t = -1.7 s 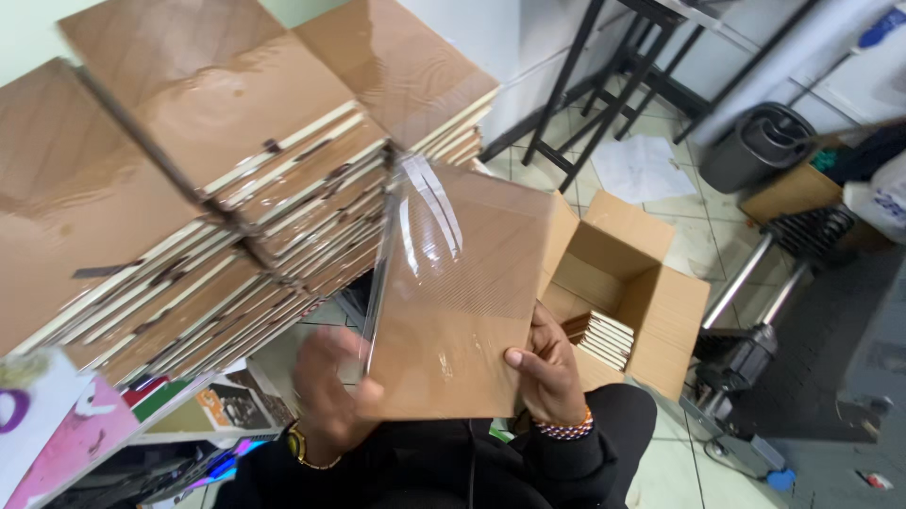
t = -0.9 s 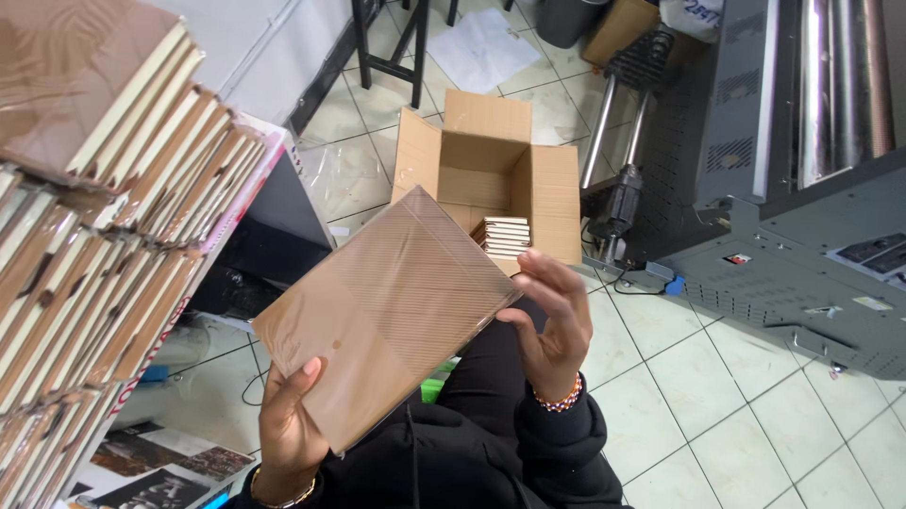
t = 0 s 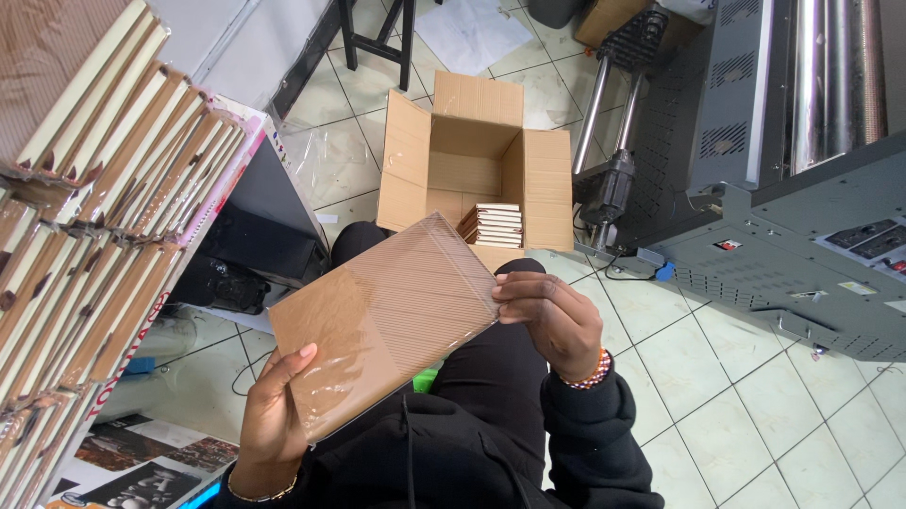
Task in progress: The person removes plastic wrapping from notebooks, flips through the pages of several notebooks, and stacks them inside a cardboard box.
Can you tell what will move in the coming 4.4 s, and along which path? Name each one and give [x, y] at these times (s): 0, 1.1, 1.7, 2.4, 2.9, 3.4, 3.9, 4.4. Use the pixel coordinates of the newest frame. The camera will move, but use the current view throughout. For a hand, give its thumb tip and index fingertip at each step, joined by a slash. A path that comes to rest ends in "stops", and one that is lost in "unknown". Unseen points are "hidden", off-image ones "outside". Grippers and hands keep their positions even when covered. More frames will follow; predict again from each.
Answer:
brown notebook with diagonal lines: [385, 325] [368, 320] [387, 334] [392, 341] [371, 326] [377, 336] [393, 340] [405, 332]
clear plastic sleeve: [385, 325] [370, 314] [392, 327] [399, 334] [377, 321] [385, 332] [395, 338] [407, 328]
left hand: [312, 350]/[319, 321] [320, 374]/[305, 324] [340, 385]/[334, 345] [326, 376]/[315, 325] [314, 364]/[299, 318] [312, 371]/[304, 323] [311, 349]/[321, 324] [326, 338]/[316, 324]
right hand: [519, 306]/[503, 315] [493, 280]/[491, 293] [486, 279]/[499, 275] [533, 272]/[533, 278] [469, 329]/[446, 311] [482, 302]/[486, 285] [470, 320]/[466, 306] [482, 316]/[498, 326]

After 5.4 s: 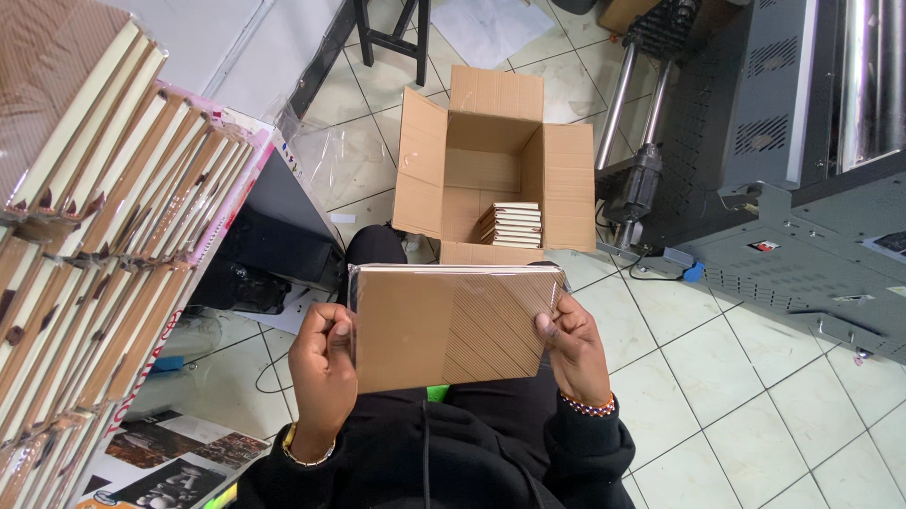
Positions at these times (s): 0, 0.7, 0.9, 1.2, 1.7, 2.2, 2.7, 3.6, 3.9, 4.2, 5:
brown notebook with diagonal lines: [450, 325] [494, 271] [526, 278] [521, 279] [586, 248] [566, 238] [524, 205] [520, 167] [494, 175] [494, 180] [484, 176]
clear plastic sleeve: [449, 325] [488, 273] [451, 260] [448, 264] [423, 187] [341, 155] [332, 142] stops
left hand: [340, 317]/[349, 331] [389, 311]/[387, 312] [343, 299]/[335, 305] [378, 278]/[381, 282] [395, 212]/[395, 210] [345, 175]/[352, 182] [452, 121]/[449, 120] [500, 173]/[486, 152] [480, 163]/[479, 158] [474, 156]/[477, 160] [480, 143]/[486, 159]
right hand: [538, 316]/[527, 281] [574, 296]/[570, 270] [604, 292]/[598, 270] [601, 290]/[595, 268] [642, 273]/[639, 267] [617, 252]/[615, 253] [572, 221]/[573, 214] [531, 194]/[541, 178] [508, 181]/[511, 161] [515, 186]/[509, 172] [521, 185]/[512, 176]

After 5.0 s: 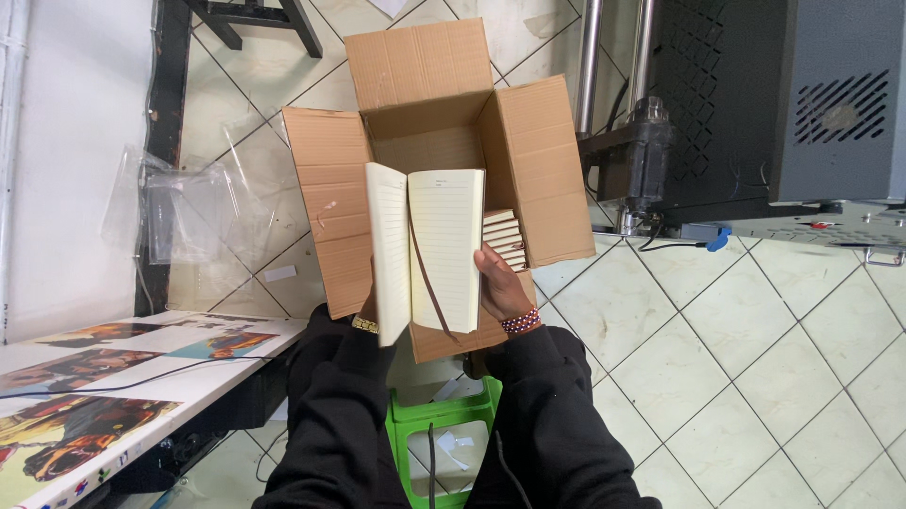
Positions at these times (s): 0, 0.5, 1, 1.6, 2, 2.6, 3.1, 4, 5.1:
brown notebook with diagonal lines: [422, 252] [389, 206] [382, 207] [422, 210] [481, 167] [475, 211] [478, 210] [478, 226] [478, 226]
left hand: [400, 217]/[418, 220] [355, 203]/[376, 210] [352, 206]/[385, 215] [399, 199]/[393, 210] [455, 189]/[445, 177] [477, 223]/[470, 214] [454, 218]/[453, 207] outside/[272, 458] outside
right hand: [477, 252]/[461, 228] [447, 305]/[446, 276] [431, 300]/[432, 303] [499, 221]/[501, 195] [496, 166]/[524, 136] [511, 213]/[500, 212] [513, 213]/[498, 197] [463, 395]/[463, 372] unknown

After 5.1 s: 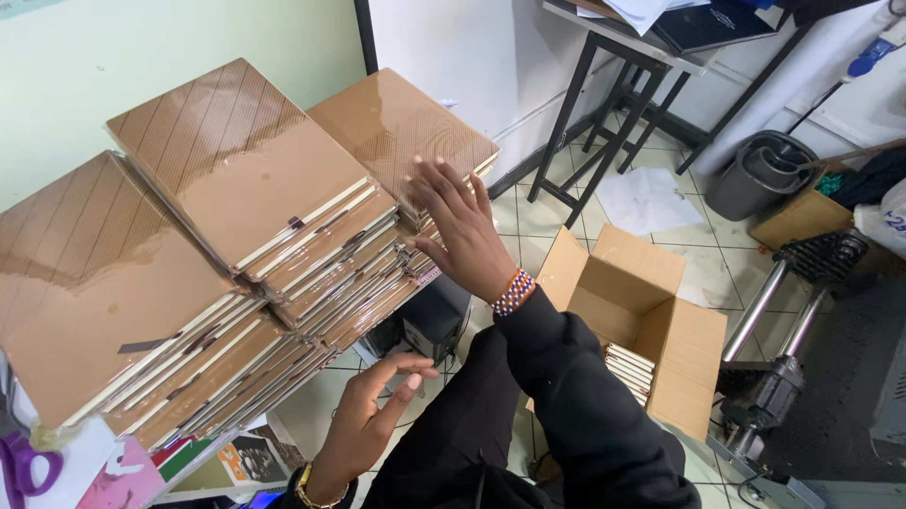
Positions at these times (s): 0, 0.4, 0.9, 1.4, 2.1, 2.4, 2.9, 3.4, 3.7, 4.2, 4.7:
brown notebook with diagonal lines: [401, 136] [449, 187] [560, 409] [552, 440] [573, 433] [575, 421] [569, 404] [576, 406] [553, 401] [520, 390] [533, 387]
clear plastic sleeve: [401, 136] [449, 187] [560, 409] [555, 439] [575, 433] [577, 420] [570, 403] [576, 406] [557, 402] [533, 396] [538, 388]
left hand: [417, 375]/[435, 366] [427, 374]/[449, 369] [428, 341]/[494, 356] [493, 395]/[501, 368] [495, 378]/[504, 366] [504, 395]/[503, 374] [500, 411]/[486, 378] [490, 423]/[480, 396] [478, 379]/[472, 356] [457, 365]/[452, 343] [462, 372]/[456, 340]
right hand: [403, 241]/[408, 180] [471, 243]/[460, 234] [672, 491]/[629, 488] [641, 443]/[635, 418] [718, 443]/[700, 443] [662, 422]/[679, 418] [667, 407]/[691, 409] [689, 425]/[681, 436] [682, 430]/[678, 440] [751, 444]/[728, 438] [635, 431]/[628, 414]

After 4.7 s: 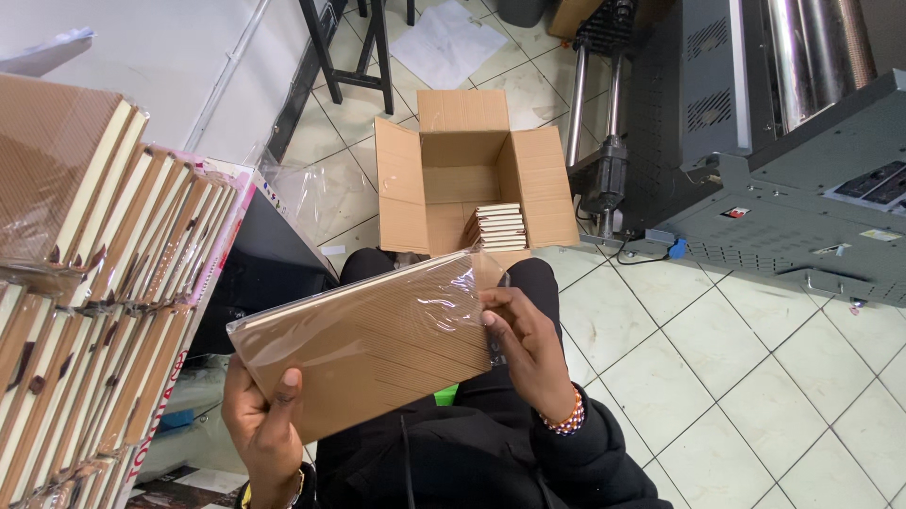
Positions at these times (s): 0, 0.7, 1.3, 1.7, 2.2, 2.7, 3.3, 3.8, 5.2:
brown notebook with diagonal lines: [365, 345] [412, 292] [399, 316] [413, 318] [433, 319] [450, 324] [493, 303] [683, 262] [510, 205]
clear plastic sleeve: [371, 342] [412, 292] [400, 315] [412, 316] [431, 317] [405, 316] [387, 289] [413, 289] [264, 179]
left hand: [293, 371]/[275, 337] [303, 359]/[303, 334] [273, 405]/[265, 406] [287, 392]/[275, 401] [299, 386]/[310, 400] [272, 397]/[277, 402] [305, 339]/[333, 332] [351, 304]/[357, 283] [396, 171]/[407, 180]
right hand: [487, 314]/[477, 299] [499, 307]/[492, 273] [495, 334]/[486, 288] [513, 336]/[502, 290] [530, 334]/[518, 288] [550, 338]/[534, 293] [581, 322]/[574, 289] [745, 312]/[745, 295] [555, 211]/[557, 208]

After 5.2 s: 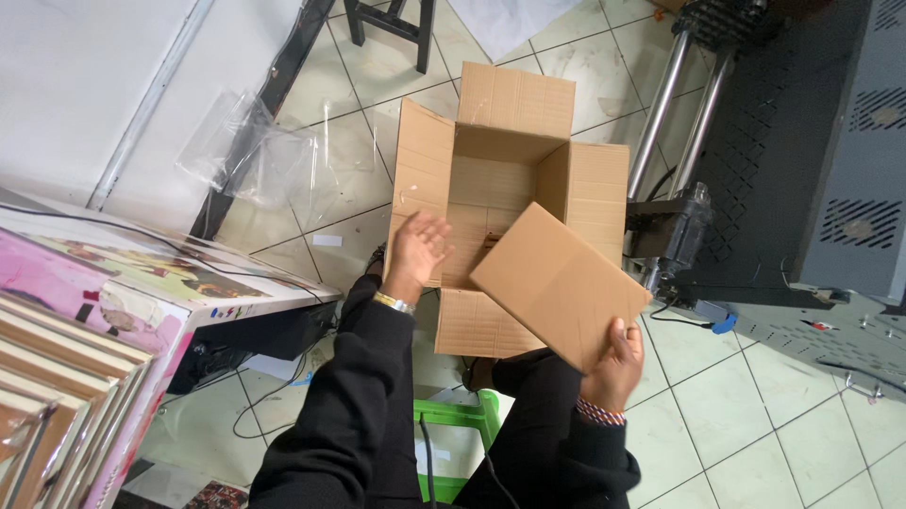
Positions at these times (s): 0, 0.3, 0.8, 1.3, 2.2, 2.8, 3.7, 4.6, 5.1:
brown notebook with diagonal lines: [561, 287] [539, 245] [535, 245] [523, 221] [494, 236] [493, 245] [494, 226] [538, 213] [525, 238]
left hand: [420, 209]/[432, 213] [498, 236]/[490, 218] [493, 244]/[489, 231] [487, 228]/[477, 210] [454, 214]/[463, 214] [464, 218]/[480, 219] [465, 216]/[459, 225] [511, 218]/[510, 202] [513, 249]/[521, 239]
right hand: [619, 320]/[621, 311] [585, 277]/[590, 266] [578, 257]/[595, 235] [532, 235]/[543, 213] [528, 247]/[521, 224] [527, 252]/[518, 230] [508, 258]/[510, 236] [556, 211]/[562, 200] [553, 249]/[544, 238]

